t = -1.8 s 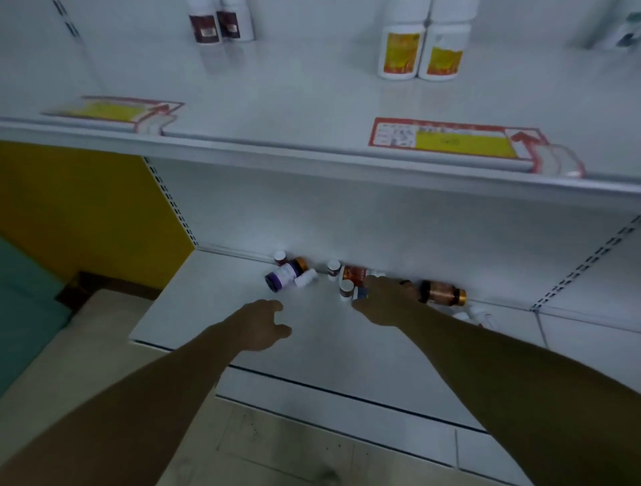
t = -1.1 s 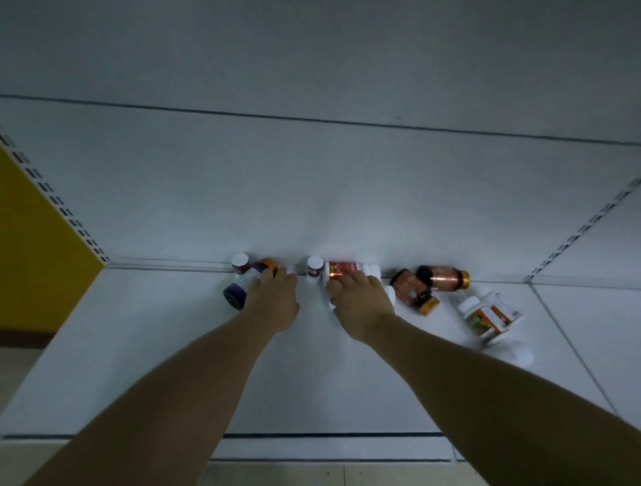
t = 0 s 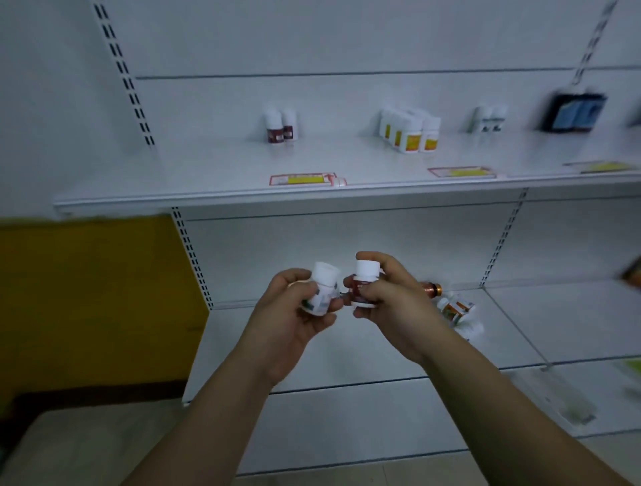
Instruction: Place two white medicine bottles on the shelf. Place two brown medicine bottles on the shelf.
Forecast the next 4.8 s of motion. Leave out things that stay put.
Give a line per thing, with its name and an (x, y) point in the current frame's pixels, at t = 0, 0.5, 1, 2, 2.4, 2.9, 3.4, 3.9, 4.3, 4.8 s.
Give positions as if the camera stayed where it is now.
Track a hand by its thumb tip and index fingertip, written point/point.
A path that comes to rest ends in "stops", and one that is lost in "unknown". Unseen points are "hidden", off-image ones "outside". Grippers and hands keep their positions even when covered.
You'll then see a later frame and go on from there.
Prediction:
small white bottle with green label: (320, 289) (374, 167) (438, 141) (270, 148) (271, 148) (303, 136) (514, 134) (507, 129) (495, 121) (503, 120)
small white bottle with maroon label: (366, 284) (452, 157) (535, 128) (296, 137) (292, 129) stops
left hand: (312, 287)/(318, 274) (375, 127)/(405, 133) (442, 114)/(464, 123) (274, 154)/(273, 127) (275, 155)/(274, 126) (310, 145)/(308, 117) (517, 145)/(516, 121) (505, 136)/(497, 123) (491, 128)/(480, 118) (501, 128)/(476, 115)
right hand: (360, 294)/(350, 259) (457, 126)/(427, 132) (532, 102)/(510, 104) (294, 133)/(296, 123) (291, 129)/(303, 117) (330, 127)/(338, 115) (516, 147)/(521, 140) (533, 149)/(532, 141) stops

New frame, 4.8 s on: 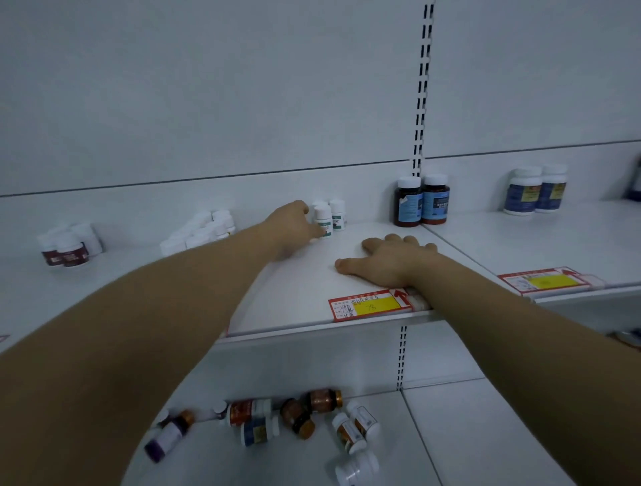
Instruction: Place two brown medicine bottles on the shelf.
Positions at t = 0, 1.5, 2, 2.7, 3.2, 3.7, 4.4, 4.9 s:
small white bottle with maroon label: (158, 420) (158, 420) (159, 416) (99, 452) outside outside (7, 274) (51, 252)
small white bottle with maroon label: (220, 409) (220, 409) (216, 414) (149, 460) outside outside (48, 263) (62, 250)
left hand: (325, 230)/(306, 213) outside/(92, 477) (158, 418)/(158, 399) (90, 449)/(87, 448) outside outside (4, 283)/(15, 254) (50, 263)/(51, 222)
right hand: (334, 264)/(364, 244) (153, 472)/(176, 441) (207, 420)/(213, 397) (143, 465)/(145, 448) outside outside (42, 270)/(53, 244) (57, 257)/(75, 235)

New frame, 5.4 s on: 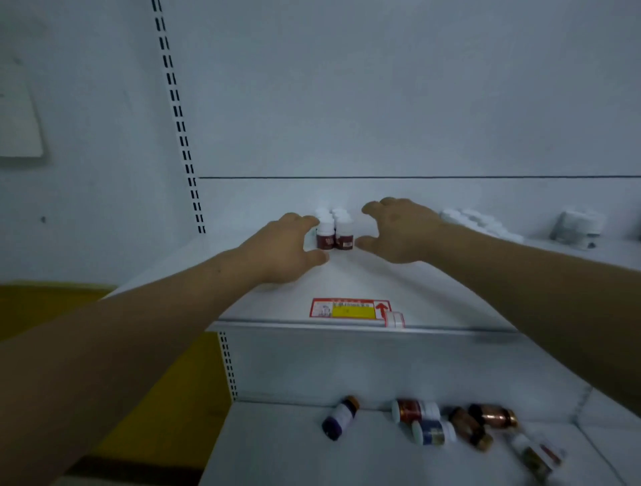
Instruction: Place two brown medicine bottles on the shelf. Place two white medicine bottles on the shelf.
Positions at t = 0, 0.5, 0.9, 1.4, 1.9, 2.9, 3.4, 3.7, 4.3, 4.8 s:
white bottle with orange and green label: (532, 456) (532, 456) (532, 456) (532, 456) (530, 450) outside hidden hidden hidden hidden
white bottle with orange and green label: (547, 447) (547, 447) (547, 447) (547, 447) (554, 431) outside hidden hidden hidden hidden
left hand: (331, 253)/(319, 214) outside/(494, 433) outside (560, 475)/(519, 453) (531, 442)/(516, 441) outside unknown
right hand: (352, 238)/(364, 205) (562, 437)/(570, 352) outside (581, 468)/(579, 450) (566, 438)/(565, 426) outside unknown

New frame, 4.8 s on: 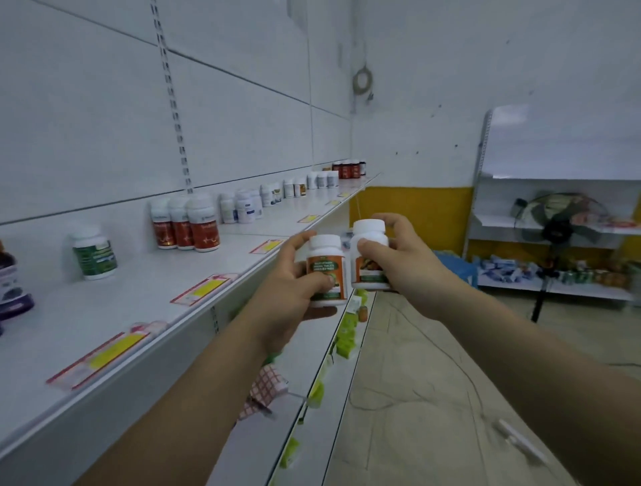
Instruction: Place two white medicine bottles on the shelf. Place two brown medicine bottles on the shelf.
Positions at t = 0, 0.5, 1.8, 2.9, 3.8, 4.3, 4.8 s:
white bottle with orange and green label: (327, 270) (399, 204) (316, 190) (307, 189) hidden hidden hidden
white bottle with orange and green label: (371, 255) (421, 203) (316, 186) (300, 187) hidden hidden hidden
left hand: (330, 281)/(318, 231) (404, 208)/(395, 181) (320, 193)/(310, 183) (311, 191)/(299, 184) (328, 196)/(309, 185) (396, 303)/(378, 311) outside
right hand: (357, 240)/(369, 216) (414, 194)/(416, 178) (315, 185)/(311, 178) (305, 188)/(297, 182) (313, 177)/(293, 169) (375, 272)/(334, 271) outside

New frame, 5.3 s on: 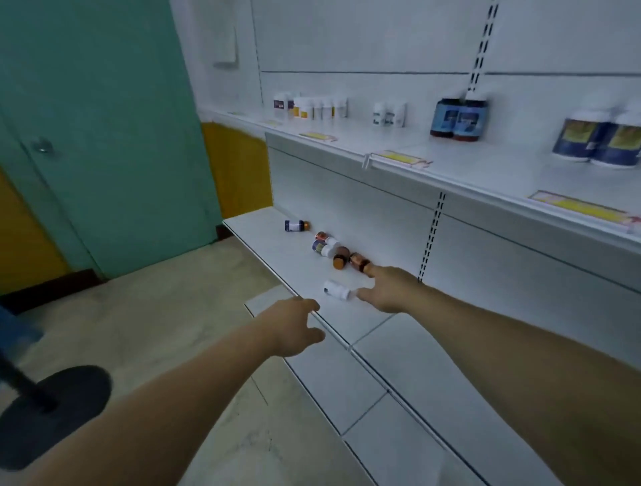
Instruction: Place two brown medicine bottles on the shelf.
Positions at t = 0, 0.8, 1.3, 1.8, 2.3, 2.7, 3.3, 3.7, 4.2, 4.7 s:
brown bottle with gold cap: (340, 258) (340, 258) (340, 258) (345, 263) (298, 240) (280, 204) (256, 127) (250, 117) (242, 117) (250, 120)
brown bottle with gold cap: (362, 264) (362, 264) (360, 262) (369, 269) (312, 252) (304, 224) (281, 149) (260, 127) (268, 130) (274, 132)
left hand: (325, 329)/(317, 301) (314, 256)/(323, 245) (322, 254)/(341, 248) (336, 259)/(348, 252) (290, 218)/(296, 225) (253, 184)/(276, 186) (208, 102)/(247, 114) (208, 93)/(239, 100) (213, 95)/(229, 103) (223, 101)/(235, 93)
right hand: (346, 288)/(366, 267) (350, 253)/(366, 256) (351, 261)/(361, 261) (356, 267)/(366, 268) (304, 237)/(315, 229) (288, 188)/(298, 195) (243, 109)/(267, 106) (220, 94)/(246, 81) (243, 95)/(253, 89) (251, 98)/(266, 96)

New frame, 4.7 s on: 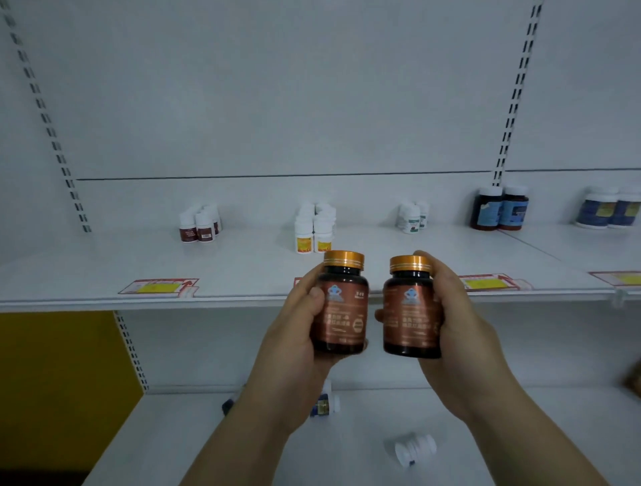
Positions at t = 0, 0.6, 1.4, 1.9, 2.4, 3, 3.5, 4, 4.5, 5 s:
brown bottle with gold cap: (340, 303) outside outside outside outside outside outside outside outside outside
brown bottle with gold cap: (412, 307) outside outside hidden hidden outside outside outside outside outside
left hand: (320, 295)/(341, 267) outside outside outside outside outside outside outside outside outside
right hand: (438, 272)/(409, 254) outside outside unknown

